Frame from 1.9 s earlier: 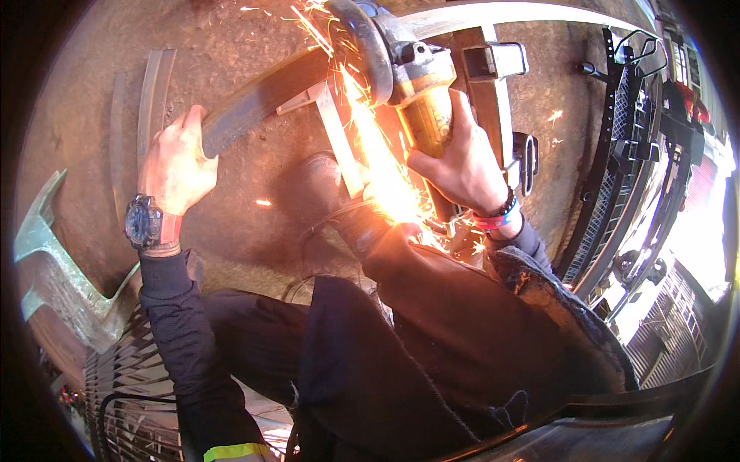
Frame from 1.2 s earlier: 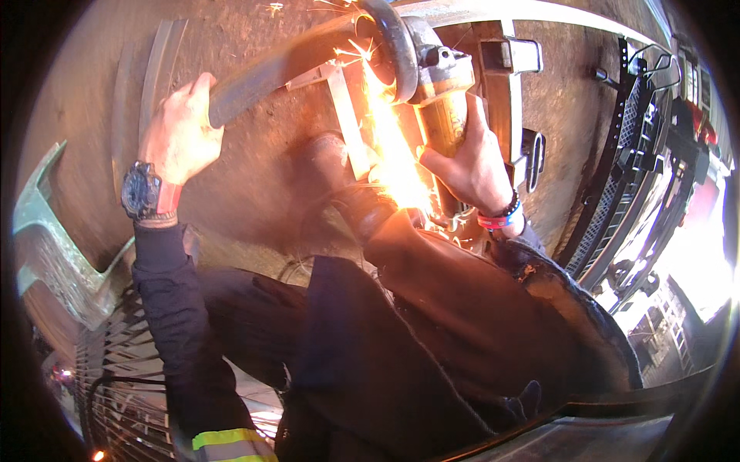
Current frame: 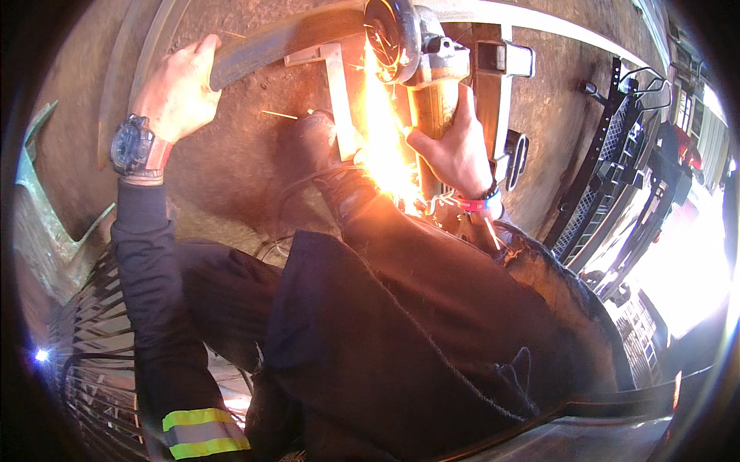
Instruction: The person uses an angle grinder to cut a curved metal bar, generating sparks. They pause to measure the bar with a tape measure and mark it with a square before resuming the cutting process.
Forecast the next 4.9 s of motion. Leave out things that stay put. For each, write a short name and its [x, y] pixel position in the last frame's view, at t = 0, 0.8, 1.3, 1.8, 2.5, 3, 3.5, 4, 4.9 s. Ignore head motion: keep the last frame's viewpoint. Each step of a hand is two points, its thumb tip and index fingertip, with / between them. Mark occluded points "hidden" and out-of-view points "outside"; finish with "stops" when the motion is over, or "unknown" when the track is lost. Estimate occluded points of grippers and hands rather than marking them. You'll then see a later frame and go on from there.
orange angle grinder: [431, 92] [430, 92] [429, 87] [426, 87] [425, 87] [422, 88] [430, 98] [464, 114] [448, 116]
left hand: [209, 82]/[213, 41] [208, 83]/[213, 39] [210, 84]/[212, 39] [207, 84]/[211, 40] [207, 86]/[212, 43] [208, 86]/[213, 43] [212, 94]/[210, 55] [261, 80]/[234, 56] [257, 80]/[231, 55]
right hand: [413, 129]/[449, 85] [410, 126]/[448, 82] [408, 124]/[446, 80] [408, 124]/[439, 83] [407, 123]/[439, 84] [405, 124]/[438, 85] [411, 134]/[443, 88] [452, 162]/[480, 106] [433, 158]/[464, 104]

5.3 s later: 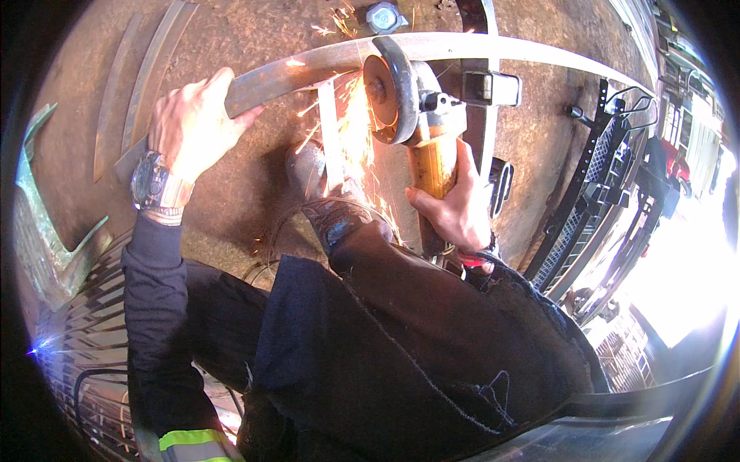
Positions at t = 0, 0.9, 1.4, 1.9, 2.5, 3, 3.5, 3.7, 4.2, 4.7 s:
orange angle grinder: [430, 148] [433, 142] [432, 133] [433, 122] [430, 133] [430, 137] [429, 123] [430, 133] [430, 141] [425, 122]
long steel angle bar: [445, 46] [452, 51] [453, 53] [459, 52] stops
left hand: [250, 108]/[226, 84] [244, 115]/[223, 91] [247, 113]/[224, 95] [247, 113]/[222, 96] [246, 116]/[224, 97] [244, 118]/[223, 97] [245, 117]/[224, 96] [243, 118]/[224, 94] [243, 117]/[223, 96] [242, 119]/[221, 100]
right hand: [413, 189]/[447, 136] [415, 185]/[450, 131] [415, 173]/[451, 123] [413, 163]/[444, 116] [413, 175]/[451, 127] [414, 177]/[451, 129] [411, 164]/[449, 114] [414, 175]/[450, 127] [413, 180]/[449, 134] [409, 160]/[449, 111]

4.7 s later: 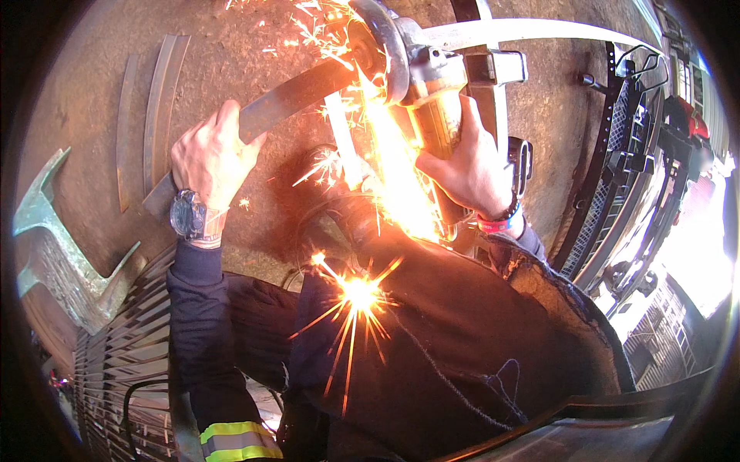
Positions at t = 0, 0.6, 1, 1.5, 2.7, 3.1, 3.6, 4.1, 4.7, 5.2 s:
orange angle grinder: [431, 111] [438, 129] [440, 125] [435, 114] [438, 127] [439, 127] [436, 127] [435, 124] stops
left hand: [255, 135]/[231, 121] [256, 132]/[233, 111] stops
right hand: [421, 151]/[453, 96] [428, 174]/[457, 122] [427, 169]/[459, 118] [424, 159]/[453, 109] [425, 171]/[459, 115] [425, 170]/[460, 114] [423, 168]/[453, 121] [422, 167]/[451, 112] stops

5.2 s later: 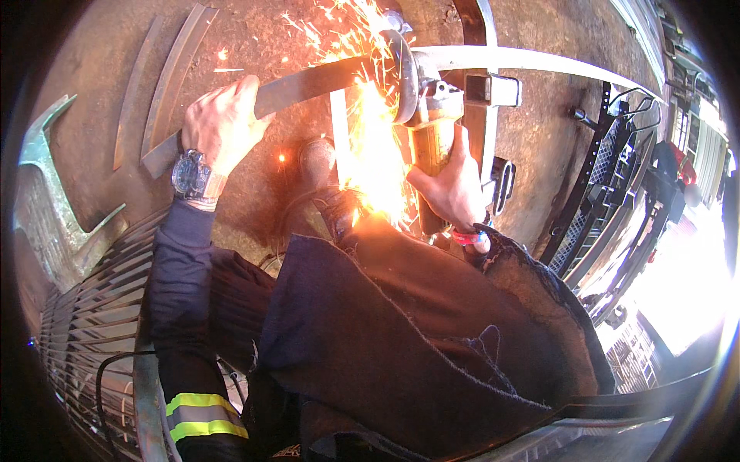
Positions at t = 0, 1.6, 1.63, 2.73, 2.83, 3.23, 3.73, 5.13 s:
orange angle grinder: [430, 129] [431, 128] [430, 127] [428, 110] [435, 117] [468, 120] [432, 33] [203, 103]
long steel angle bar: [451, 57] [464, 57] [464, 57] [543, 48] stops
short steel angle piece: hidden hidden hidden [268, 75] [259, 72] [156, 41] [138, 71] [138, 71]
metal try square: [340, 122] [340, 122] [340, 122] [340, 122] [340, 122] [340, 122] [340, 122] [336, 106]
left hand: [262, 111]/[251, 88] [264, 111]/[255, 85] [265, 111]/[254, 86] [252, 97]/[246, 74] [245, 94]/[237, 66] [176, 59]/[142, 50] [363, 186]/[389, 122] [218, 152]/[193, 136]
right hand: [412, 167]/[445, 126] [413, 166]/[448, 123] [412, 167]/[448, 124] [412, 155]/[448, 110] [419, 159]/[454, 113] [445, 155]/[470, 116] [412, 65]/[400, 39] [324, 137]/[355, 128]

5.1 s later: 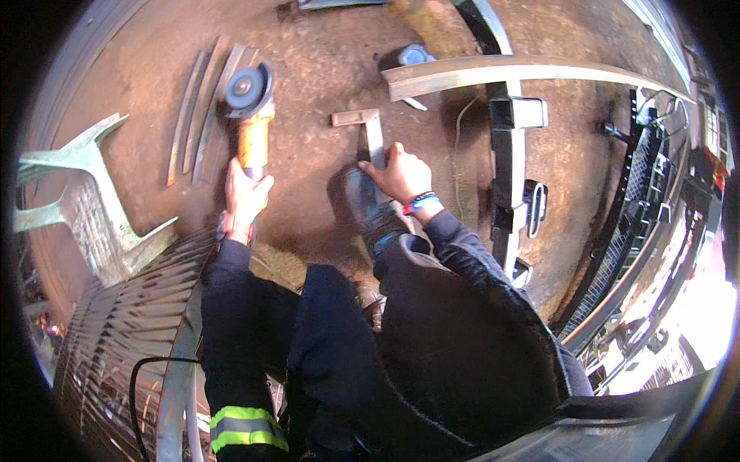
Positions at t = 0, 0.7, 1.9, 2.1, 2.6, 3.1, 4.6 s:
long steel angle bar: [541, 68] [542, 71] [436, 7] stops
metal try square: [373, 136] [397, 120] [417, 147] [398, 151] [392, 149] stops
tape measure with green blade: [413, 57] [413, 57] [413, 57] [413, 57] [388, 68] [339, 132] [483, 8]
left hand: [267, 177]/[244, 162] [488, 86]/[483, 64] [134, 37]/[142, 48] [310, 193]/[295, 194] [355, 123]/[362, 128] [344, 132]/[347, 126] [407, 70]/[400, 25]
right hand: [364, 166]/[393, 157] [397, 161]/[399, 159] [415, 161]/[423, 161] [408, 169]/[414, 163] [394, 92]/[393, 56] [347, 150]/[334, 107] [453, 3]/outside

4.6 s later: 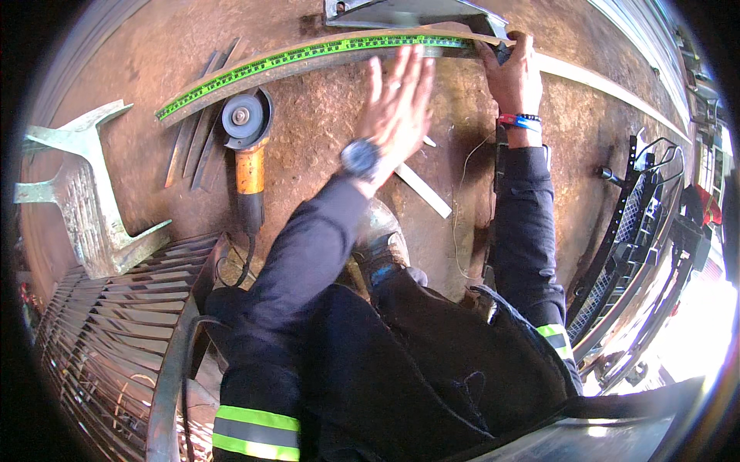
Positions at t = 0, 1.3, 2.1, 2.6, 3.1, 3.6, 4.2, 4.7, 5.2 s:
metal try square: [416, 185] [416, 185] [416, 185] [416, 185] [405, 179] [400, 176] [369, 87] [352, 56] [350, 58]
tape measure with green blade: [504, 51] [445, 47] hidden hidden [454, 57] [415, 104] [415, 104] [415, 104] hidden
white chalk stick: [429, 141] [365, 90] [358, 56] [355, 58] hidden hidden [399, 114] [374, 82] [373, 79]
left hand: [422, 106]/[422, 59] [450, 77]/[444, 40] unknown
right hand: [476, 42]/[509, 36] [356, 107]/[369, 95] [348, 70]/[359, 70] [342, 72]/[355, 72] [415, 154]/[428, 145] [409, 204]/[418, 192] [368, 117]/[377, 123] [342, 77]/[353, 92] [344, 76]/[350, 87]

